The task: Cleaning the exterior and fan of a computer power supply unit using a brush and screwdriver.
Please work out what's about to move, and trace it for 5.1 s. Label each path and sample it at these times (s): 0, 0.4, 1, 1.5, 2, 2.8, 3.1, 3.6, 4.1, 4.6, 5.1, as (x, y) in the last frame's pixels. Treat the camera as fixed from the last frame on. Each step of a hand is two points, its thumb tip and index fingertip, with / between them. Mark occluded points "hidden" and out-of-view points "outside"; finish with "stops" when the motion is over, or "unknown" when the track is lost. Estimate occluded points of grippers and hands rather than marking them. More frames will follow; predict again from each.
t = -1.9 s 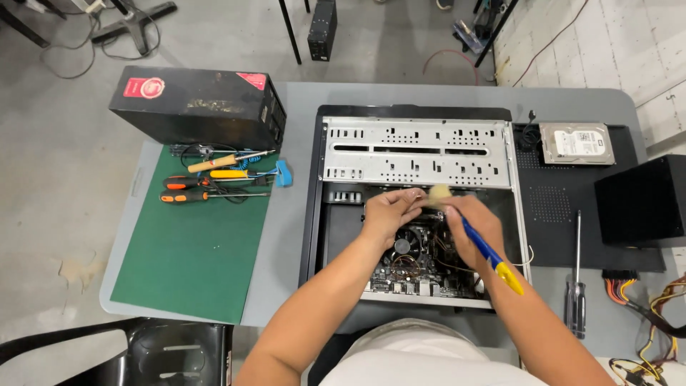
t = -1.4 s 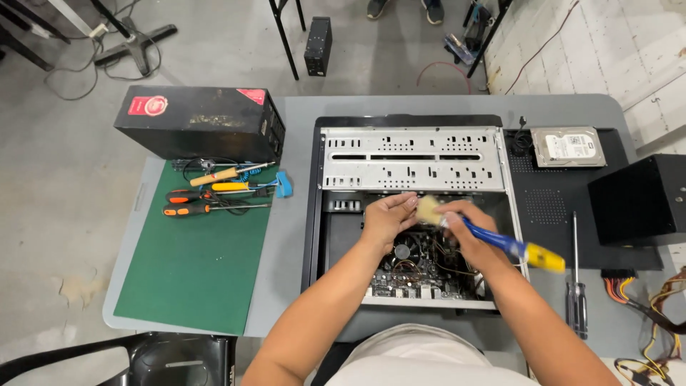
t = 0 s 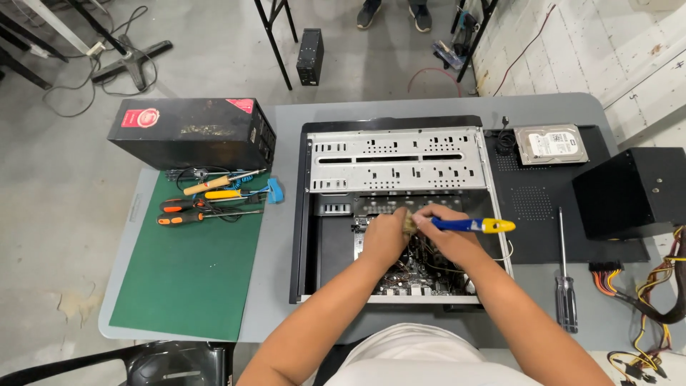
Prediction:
blue and yellow paintbrush: (459, 224) (456, 217) (457, 218) (461, 218) (453, 260) (469, 269) (465, 269) (465, 267) (510, 263) (596, 288) (560, 269)
bundle of thin multicolored case wires: (418, 236) (423, 242) (426, 244) (425, 246) (415, 250) (452, 254) (459, 237) (463, 226) (490, 211) (533, 187) (533, 187)
left hand: (404, 233)/(406, 213) (408, 239)/(416, 207) (410, 238)/(421, 207) (411, 242)/(418, 207) (402, 249)/(407, 233) (423, 267)/(431, 266) (423, 258)/(425, 261) (423, 252)/(424, 254) (421, 242)/(418, 235) (387, 266)/(375, 266) (422, 262)/(419, 259)
right hand: (414, 219)/(414, 222) (419, 215)/(426, 233) (428, 216)/(429, 227) (427, 213)/(427, 229) (433, 267)/(435, 262) (455, 253)/(459, 247) (454, 255)/(458, 248) (452, 253)/(456, 247) (473, 247)/(463, 241) (557, 267)/(549, 259) (540, 260)/(540, 255)

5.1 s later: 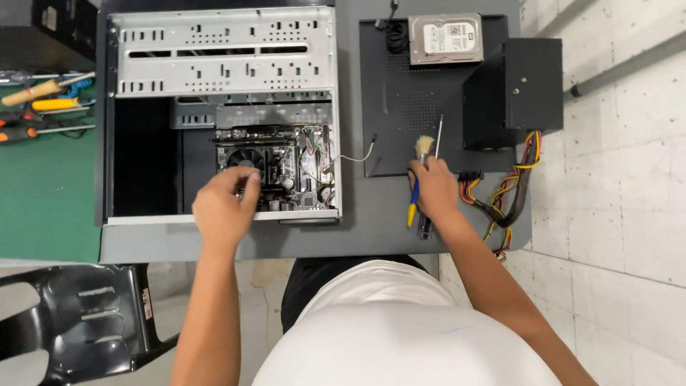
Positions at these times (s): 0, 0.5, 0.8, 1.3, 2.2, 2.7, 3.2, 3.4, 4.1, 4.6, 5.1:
blue and yellow paintbrush: (417, 182) (411, 170) (404, 169) stops
open computer case: (220, 116) (221, 104) (224, 55) (229, 34) (228, 36) (226, 39) (227, 37) (221, 39) (230, 55) stops
black power supply unit: (514, 93) (514, 93) (514, 93) (514, 93) (514, 93) (507, 105) (560, 168) (570, 228) (289, 223) (275, 202) (273, 197)
left hand: (255, 179)/(255, 176) (275, 181)/(270, 196) (278, 123)/(271, 144) (279, 97)/(272, 115) (279, 98)/(272, 116) (276, 98)/(269, 116) (272, 96)/(266, 117) (279, 103)/(277, 106) (228, 221)/(224, 199) (219, 196)/(219, 184) (221, 189)/(222, 181)
right hand: (411, 174)/(413, 168) (419, 165)/(418, 143) (503, 94)/(515, 70) (501, 119)/(500, 95) (377, 160)/(368, 154) (487, 115)/(566, 70) (571, 185)/(665, 142) (594, 263)/outside (300, 238)/(322, 212) (289, 212)/(301, 198) (391, 201)/(380, 172)

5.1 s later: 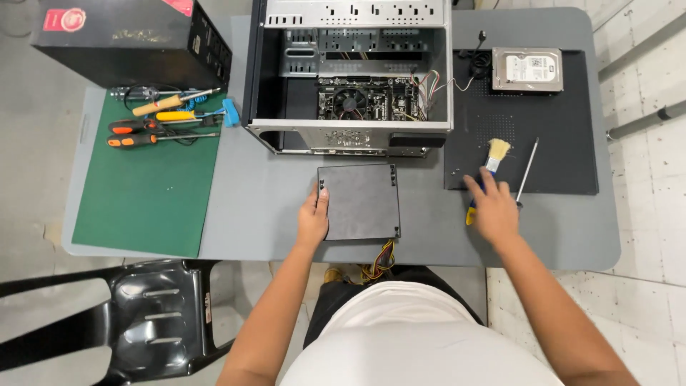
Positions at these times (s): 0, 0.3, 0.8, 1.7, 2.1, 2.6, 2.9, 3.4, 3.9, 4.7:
blue and yellow paintbrush: (487, 178) (485, 189) (408, 181) (410, 151) (329, 164) (322, 172) (319, 168) (313, 198) (330, 227) (354, 241)
left hand: (324, 189)/(318, 183) (328, 191)/(319, 185) (328, 195)/(316, 176) (327, 212)/(320, 174) (327, 245)/(313, 178) stops
right hand: (474, 210)/(465, 182) (483, 205)/(477, 193) (394, 179)/(392, 171) (399, 176)/(404, 178) (320, 178)/(324, 171) (326, 182)/(329, 179) (322, 180)/(324, 176) (316, 220)/(321, 215) (313, 234)/(312, 229) (341, 246)/(343, 241)

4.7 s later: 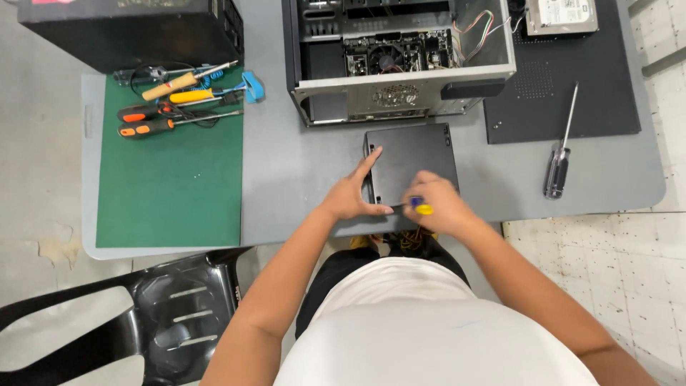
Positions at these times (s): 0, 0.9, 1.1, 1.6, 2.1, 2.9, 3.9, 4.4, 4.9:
blue and yellow paintbrush: (418, 205) (464, 215) (427, 231) (426, 222) (444, 190) (496, 196) (482, 122) (452, 154) (423, 186)
black power supply unit: (411, 167) (411, 171) (410, 172) (411, 166) (408, 166) (411, 164) (427, 171) (405, 188) (399, 169)
left hand: (394, 214)/(383, 147) (386, 217)/(381, 151) (387, 214)/(379, 151) (387, 208)/(376, 168) (388, 171)/(364, 157) (380, 185)/(368, 171) (459, 230)/(473, 212) (368, 181)/(366, 174) (374, 176)/(356, 168)
right hand: (405, 211)/(405, 207) (450, 205)/(459, 194) (419, 203)/(427, 199) (414, 201)/(422, 206) (446, 160)/(450, 147) (475, 174)/(474, 167) (462, 151)/(438, 157) (443, 147)/(428, 158) (397, 166)/(396, 173)

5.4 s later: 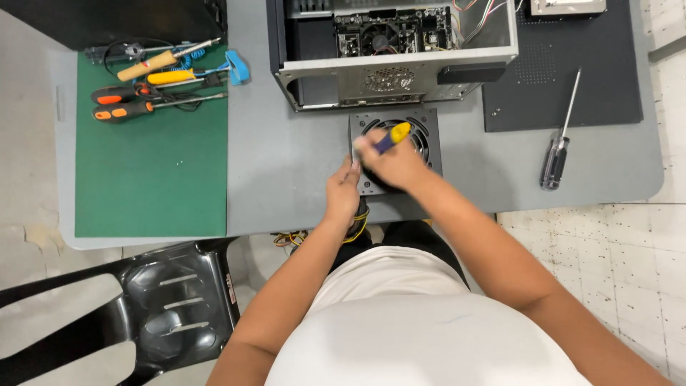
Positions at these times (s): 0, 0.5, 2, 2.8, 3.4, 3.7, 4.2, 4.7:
blue and yellow paintbrush: (384, 144) (456, 148) (547, 115) stops
long screwdriver with dark clear handle: (563, 133) (563, 133) (645, 112) (455, 193) (412, 189) (382, 189) (379, 193) (376, 182)
left hand: (356, 164)/(352, 156) (360, 160)/(352, 152) (364, 225)/(345, 216) (353, 201)/(367, 173) (368, 202)/(374, 176) (366, 191)/(377, 188) (388, 204)/(398, 167) (378, 206)/(393, 182)
right hand: (365, 144)/(378, 151) (450, 144)/(458, 152) (616, 135)/(612, 112) (496, 206)/(482, 181) (461, 197)/(449, 195) (416, 206)/(401, 163) (383, 213)/(393, 180) (414, 203)/(386, 208)

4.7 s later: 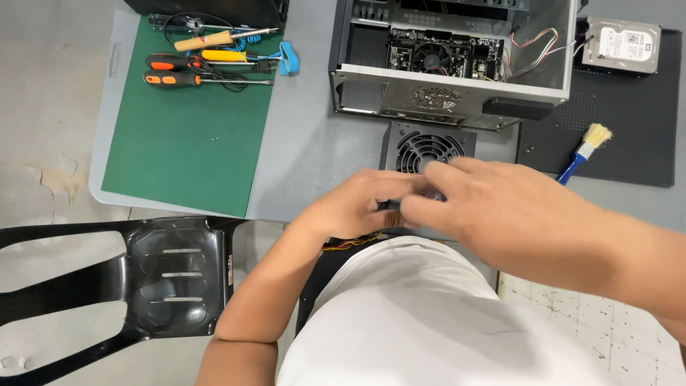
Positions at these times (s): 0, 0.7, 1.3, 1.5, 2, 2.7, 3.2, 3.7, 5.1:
long screwdriver with dark clear handle: (423, 193) (412, 193) (411, 193) (422, 193) (427, 189) (422, 182) (418, 177) (411, 178) (567, 176)
left hand: (414, 217)/(434, 197) (427, 211)/(439, 176) (425, 205)/(445, 173) (417, 205)/(444, 185) (424, 203)/(421, 195) (436, 199)/(441, 182) (420, 193)/(425, 171) (426, 202)/(424, 181) (389, 189)/(387, 187)
right hand: (454, 220)/(425, 219) (401, 207)/(444, 161) (427, 257)/(388, 195) (394, 218)/(452, 156) (469, 207)/(411, 204) (434, 205)/(433, 189) (435, 219)/(405, 163) (401, 194)/(426, 147) (570, 160)/(562, 160)

